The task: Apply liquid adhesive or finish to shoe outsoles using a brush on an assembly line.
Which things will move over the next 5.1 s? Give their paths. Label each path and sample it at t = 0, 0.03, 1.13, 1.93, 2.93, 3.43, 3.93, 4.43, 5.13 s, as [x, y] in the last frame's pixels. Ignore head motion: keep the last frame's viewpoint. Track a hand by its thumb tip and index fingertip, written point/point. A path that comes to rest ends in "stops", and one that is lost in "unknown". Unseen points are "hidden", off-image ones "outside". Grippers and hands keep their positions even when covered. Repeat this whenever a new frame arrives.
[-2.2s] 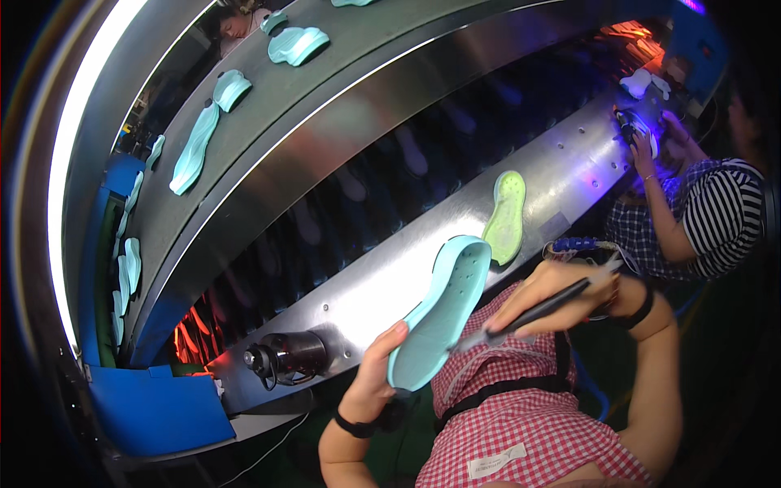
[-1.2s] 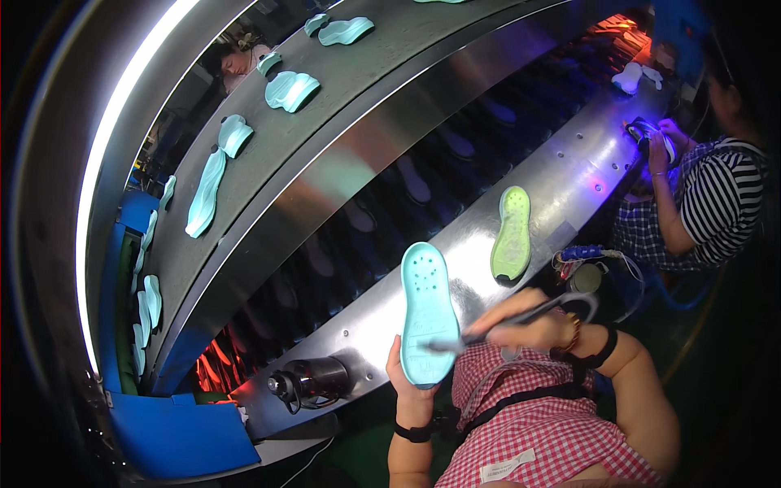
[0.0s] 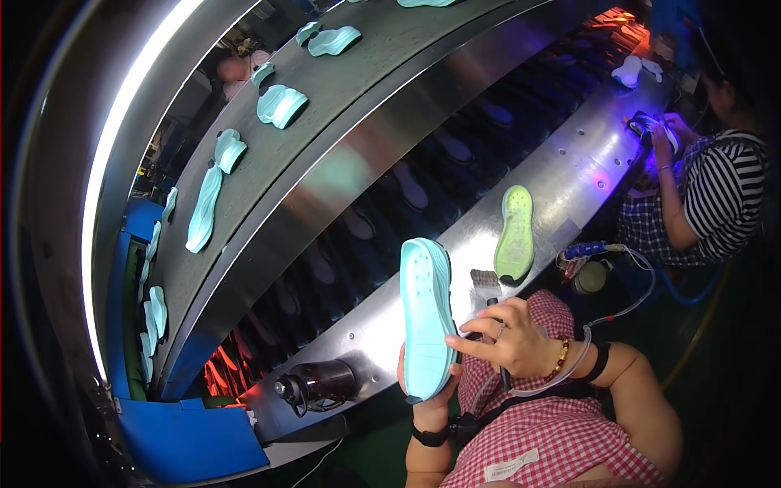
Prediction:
black glue brush with feed tube: [494, 320] [494, 319] [497, 273] [503, 280] [503, 334] [477, 297] [511, 312] [509, 328] [522, 342]
light blue shoe sole: [427, 320] [427, 319] [171, 267] stops
light blue shoe sole: [204, 209] [204, 209] [204, 209] [389, 370] [430, 324] [447, 324] [401, 333] [393, 334] [479, 295]
left hand: [401, 349]/[423, 329] [401, 348]/[422, 328] [190, 254]/[178, 254] [356, 371]/[393, 338] [391, 334]/[422, 302] [388, 338]/[419, 299] [358, 356]/[387, 304] [343, 368]/[369, 304] [436, 325]/[460, 310]
right hand: [481, 344]/[452, 341] [481, 345]/[452, 343] [497, 287]/[494, 251] [504, 288]/[496, 279] [491, 348]/[479, 337] [472, 326]/[460, 319] [492, 335]/[475, 325] [497, 344]/[481, 337] [518, 352]/[501, 350]

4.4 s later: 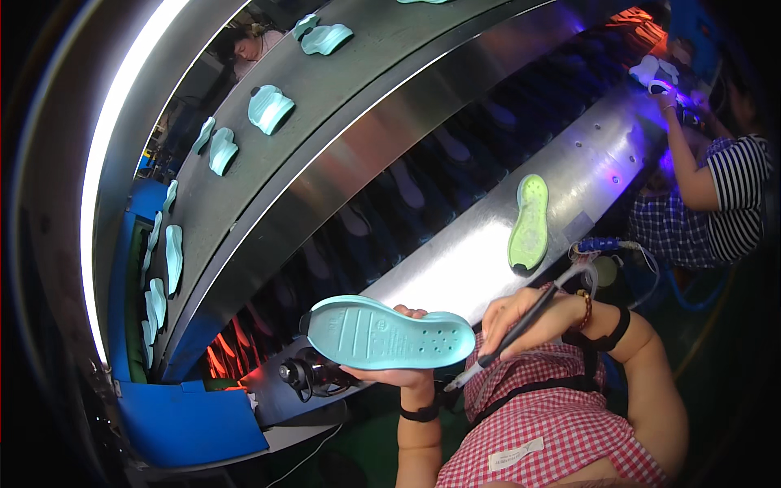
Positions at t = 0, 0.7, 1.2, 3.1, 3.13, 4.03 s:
black glue brush with feed tube: [510, 334] [522, 350] [538, 328] [533, 298] [529, 300] [536, 292]
light blue shoe sole: [390, 334] [482, 298] [488, 322] [418, 319] [416, 317] [417, 273]
left hand: [340, 364]/[369, 301] [437, 324]/[462, 308] [447, 333]/[474, 319] [349, 338]/[384, 280] [348, 337]/[383, 278] [399, 317]/[423, 271]
right hand: [496, 349]/[480, 341] [517, 360]/[499, 356] [542, 345]/[522, 345] [525, 328]/[509, 320] [521, 318]/[505, 308] [520, 317]/[503, 308]

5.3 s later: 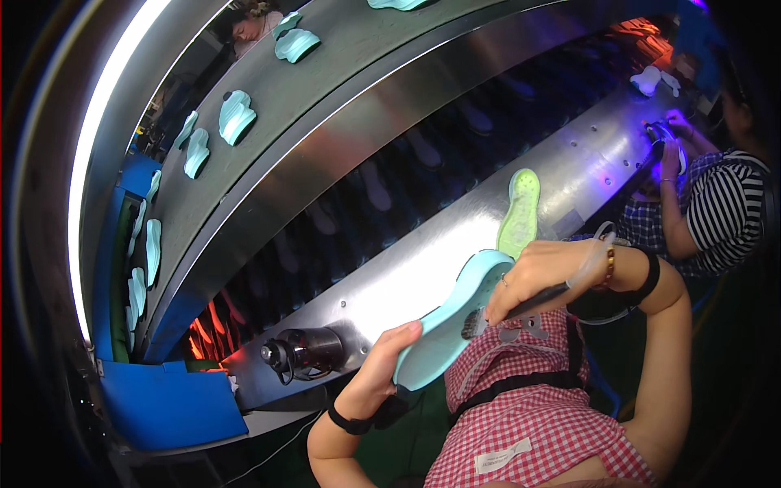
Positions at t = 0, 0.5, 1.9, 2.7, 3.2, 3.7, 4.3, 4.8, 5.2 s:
black glue brush with feed tube: [519, 307] [503, 232] [498, 237] [514, 238] [528, 230] [526, 226] [488, 248] [477, 289] [483, 284]
light blue shoe sole: [451, 320] [443, 298] hidden [174, 206] stops
light blue shoe sole: [196, 152] [196, 152] hidden hidden [335, 20] [310, 207] [459, 280] [447, 279] [453, 282]
left hand: [416, 321]/[439, 318] [414, 312]/[444, 301] [211, 166]/[188, 148] [236, 129]/[236, 120] [335, 71]/[331, 68] [323, 284]/[322, 257] [403, 286]/[440, 254] [405, 287]/[432, 257] [402, 288]/[432, 256]
right hand: [524, 324]/[500, 328] [488, 238]/[481, 229] [500, 237]/[493, 235] [520, 223]/[514, 219] [529, 230]/[522, 227] [524, 232]/[519, 223] [483, 256]/[474, 249] [473, 301]/[462, 289] [472, 298]/[460, 287]

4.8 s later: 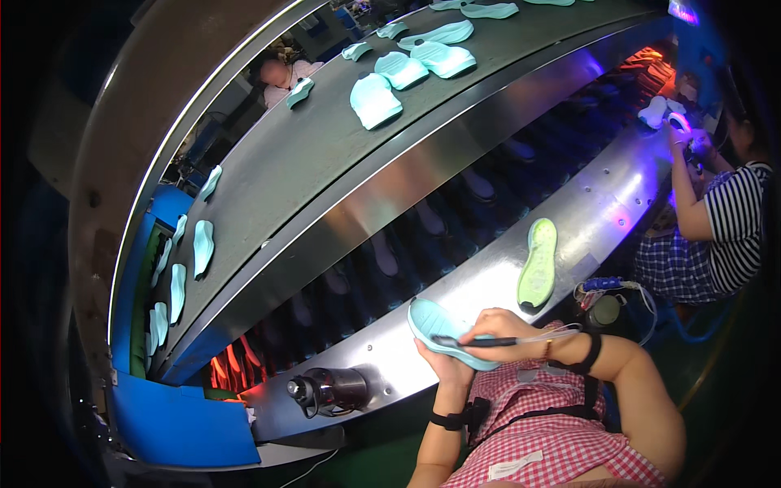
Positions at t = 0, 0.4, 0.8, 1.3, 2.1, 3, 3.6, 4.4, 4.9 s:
black glue brush with feed tube: [478, 343] [482, 339] [494, 352] [491, 330] [510, 329] [519, 337] [532, 333] [492, 331] [483, 321]
light blue shoe sole: [449, 334] [452, 338] [446, 339] [441, 331] [415, 334] [485, 317] [485, 349] [453, 344] [457, 331]
left hand: [414, 339]/[441, 312] [410, 341]/[439, 311] [401, 344]/[432, 312] [394, 340]/[431, 308] [368, 351]/[401, 307] [444, 330]/[471, 322] [448, 350]/[477, 349] [412, 341]/[451, 317] [421, 327]/[455, 317]
right hand: [474, 354]/[465, 343] [470, 352]/[459, 341] [489, 371]/[474, 363] [483, 346]/[473, 337] [497, 352]/[484, 342] [512, 358]/[496, 351] [532, 348]/[515, 347] [496, 339]/[488, 327] [451, 341]/[438, 330]

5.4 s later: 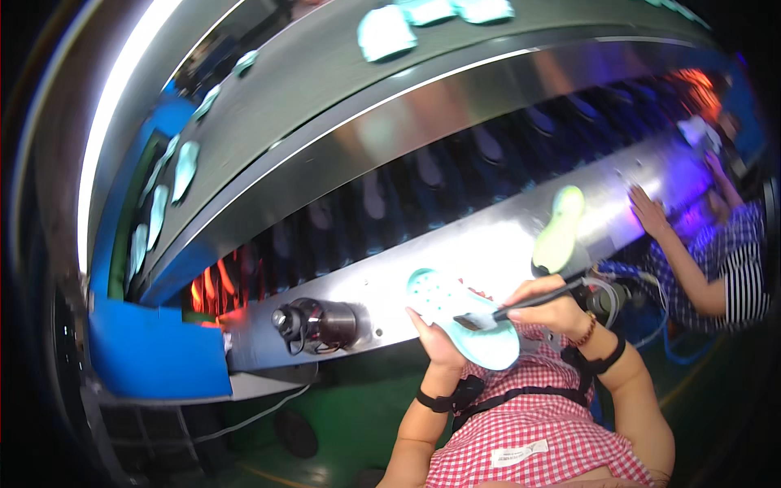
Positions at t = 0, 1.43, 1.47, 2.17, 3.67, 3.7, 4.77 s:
black glue brush with feed tube: [515, 307] [532, 318] [532, 317] [529, 316] [550, 300] [545, 296] [536, 270]
light blue shoe sole: [463, 320] [423, 308] [423, 306] [436, 270] [490, 288] [490, 284] [468, 262]
left hand: [408, 305]/[458, 280] [356, 320]/[405, 268] [356, 314]/[403, 265] [400, 302]/[437, 268] [465, 290]/[484, 283] [465, 284]/[488, 280] [448, 271]/[468, 258]
right hand: [513, 315]/[506, 305] [522, 350]/[509, 340] [521, 340]/[509, 331] [516, 342]/[501, 332] [547, 317]/[531, 307] [539, 314]/[523, 304] [512, 304]/[493, 296]

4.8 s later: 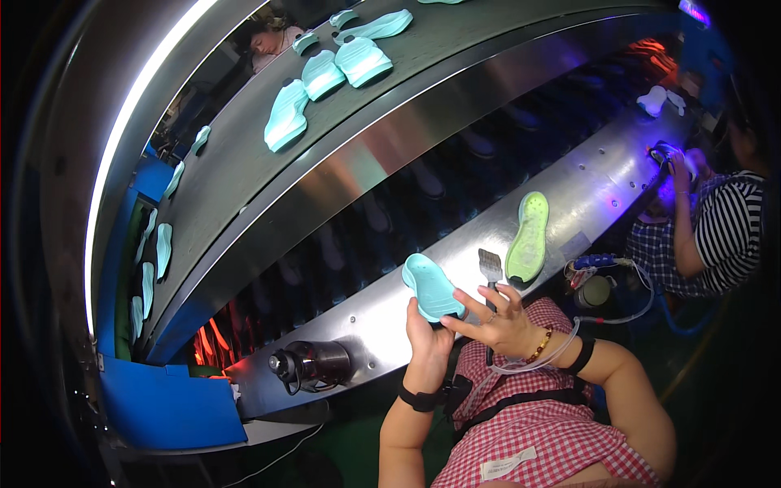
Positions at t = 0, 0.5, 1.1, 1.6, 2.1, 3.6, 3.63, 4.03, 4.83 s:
black glue brush with feed tube: [492, 287] [511, 262] [530, 265] [533, 266] [523, 271] [498, 274] [499, 272] [490, 280] [513, 297]
light blue shoe sole: [432, 288] [427, 287] [185, 221] stops
light blue shoe sole: [286, 116] [286, 116] [286, 116] [232, 170] [359, 349] [488, 313] [488, 312] [491, 303] [483, 294]
left hand: [412, 300]/[431, 284] [412, 300]/[430, 286] [174, 264]/[191, 237] [244, 188]/[238, 183] [343, 339]/[383, 298] [426, 311]/[474, 282] [427, 311]/[475, 282] [434, 303]/[464, 275] [407, 305]/[447, 267]
right hand: [474, 322]/[452, 319] [498, 295]/[480, 286] [527, 270]/[508, 258] [534, 278]/[515, 263] [518, 291]/[495, 278] [496, 281]/[487, 275] [495, 280]/[487, 273] [481, 291]/[472, 278] [510, 315]/[495, 308]

